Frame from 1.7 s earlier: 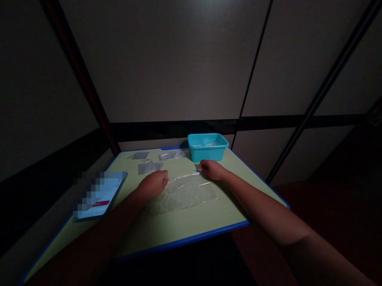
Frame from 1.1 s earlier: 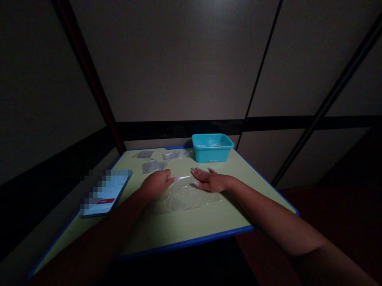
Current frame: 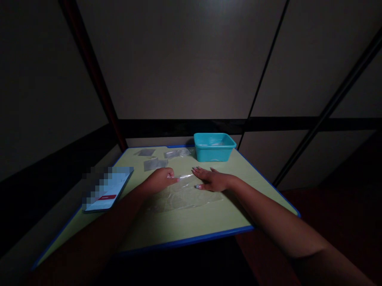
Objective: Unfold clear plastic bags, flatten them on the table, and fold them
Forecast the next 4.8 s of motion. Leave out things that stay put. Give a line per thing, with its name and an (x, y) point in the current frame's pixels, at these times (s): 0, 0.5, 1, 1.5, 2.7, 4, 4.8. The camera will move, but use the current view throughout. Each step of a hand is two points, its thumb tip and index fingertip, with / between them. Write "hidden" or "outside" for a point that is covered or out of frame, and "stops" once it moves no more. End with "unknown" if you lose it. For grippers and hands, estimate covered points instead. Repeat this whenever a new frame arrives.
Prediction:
left hand: (179, 180)/(172, 181) (180, 180)/(174, 179) (174, 181)/(172, 174) (173, 176)/(168, 177) (166, 166)/(163, 163) (191, 212)/(197, 184) (191, 192)/(195, 176)

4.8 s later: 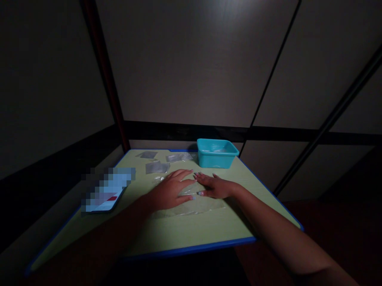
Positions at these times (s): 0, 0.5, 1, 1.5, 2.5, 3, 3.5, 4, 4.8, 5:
left hand: (192, 198)/(197, 182) (191, 199)/(194, 190) (189, 193)/(190, 189) (183, 180)/(173, 182) (184, 181)/(172, 186) stops

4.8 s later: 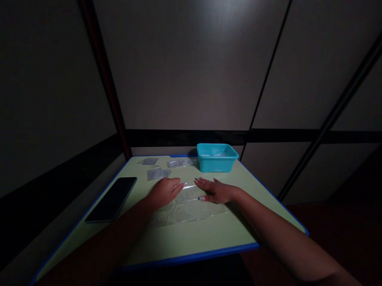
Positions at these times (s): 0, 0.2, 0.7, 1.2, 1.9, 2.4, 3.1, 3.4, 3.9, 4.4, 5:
left hand: (183, 185)/(174, 192) (183, 185)/(175, 192) (181, 182)/(178, 189) (171, 175)/(165, 163) (193, 209)/(195, 182) (179, 180)/(177, 173) (168, 185)/(162, 185) (169, 187)/(167, 186) (172, 191)/(170, 188) (172, 184)/(165, 187) (181, 182)/(172, 187)

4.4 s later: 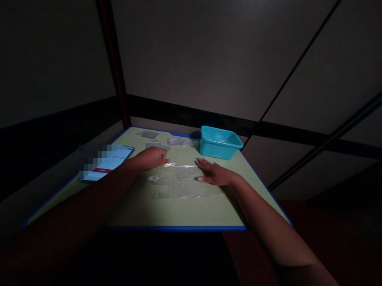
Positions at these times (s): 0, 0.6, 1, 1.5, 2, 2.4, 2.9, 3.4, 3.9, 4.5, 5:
left hand: (170, 161)/(162, 162) (180, 160)/(170, 163) (181, 162)/(172, 165) (173, 148)/(163, 154) (145, 123)/(148, 144) (151, 127)/(151, 150) (162, 136)/(156, 158) (162, 136)/(156, 158) (165, 140)/(153, 154) (150, 128)/(152, 149) (155, 131)/(157, 154)
right hand: (199, 180)/(195, 161) (185, 218)/(168, 185) (187, 213)/(173, 180) (197, 174)/(190, 164) (240, 137)/(231, 155) (246, 138)/(236, 154) (238, 141)/(229, 156) (232, 142)/(226, 159) (225, 144)/(223, 159) (232, 141)/(227, 159) (194, 178)/(188, 167)

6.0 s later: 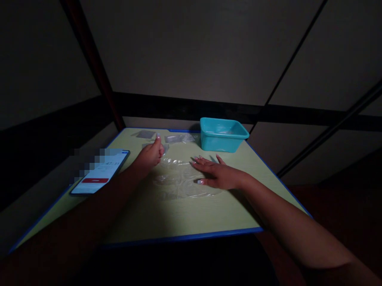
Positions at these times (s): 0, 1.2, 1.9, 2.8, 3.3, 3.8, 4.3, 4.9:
left hand: (160, 132)/(161, 152) (163, 135)/(166, 156) (171, 149)/(165, 157) (169, 165)/(165, 162) (164, 165)/(164, 167) unknown

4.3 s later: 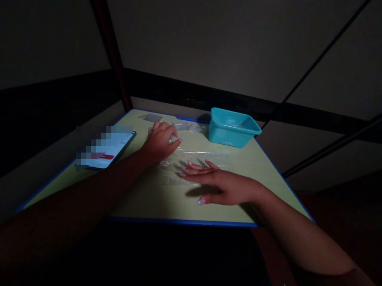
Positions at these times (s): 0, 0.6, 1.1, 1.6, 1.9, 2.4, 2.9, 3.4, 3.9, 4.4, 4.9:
large clear plastic bag: (191, 168) (191, 168) (191, 169) (191, 168) (190, 168) (192, 169) (199, 169) (197, 167) stops
left hand: (180, 141)/(176, 138) (188, 161)/(178, 165) (190, 159)/(176, 163) (189, 152)/(177, 159) (189, 150)/(177, 157) (188, 150)/(188, 147) (190, 180)/(196, 154) (185, 187)/(196, 156) (186, 185)/(196, 156) (190, 177)/(199, 156) (186, 190)/(200, 158)
right hand: (199, 202)/(180, 174) (196, 205)/(178, 183) (198, 208)/(179, 191) (196, 205)/(178, 173) (202, 196)/(184, 176) (211, 169)/(198, 156) (214, 164)/(214, 162) (226, 208)/(211, 207) (224, 203)/(206, 200) (221, 194)/(203, 189) (225, 204)/(207, 199)

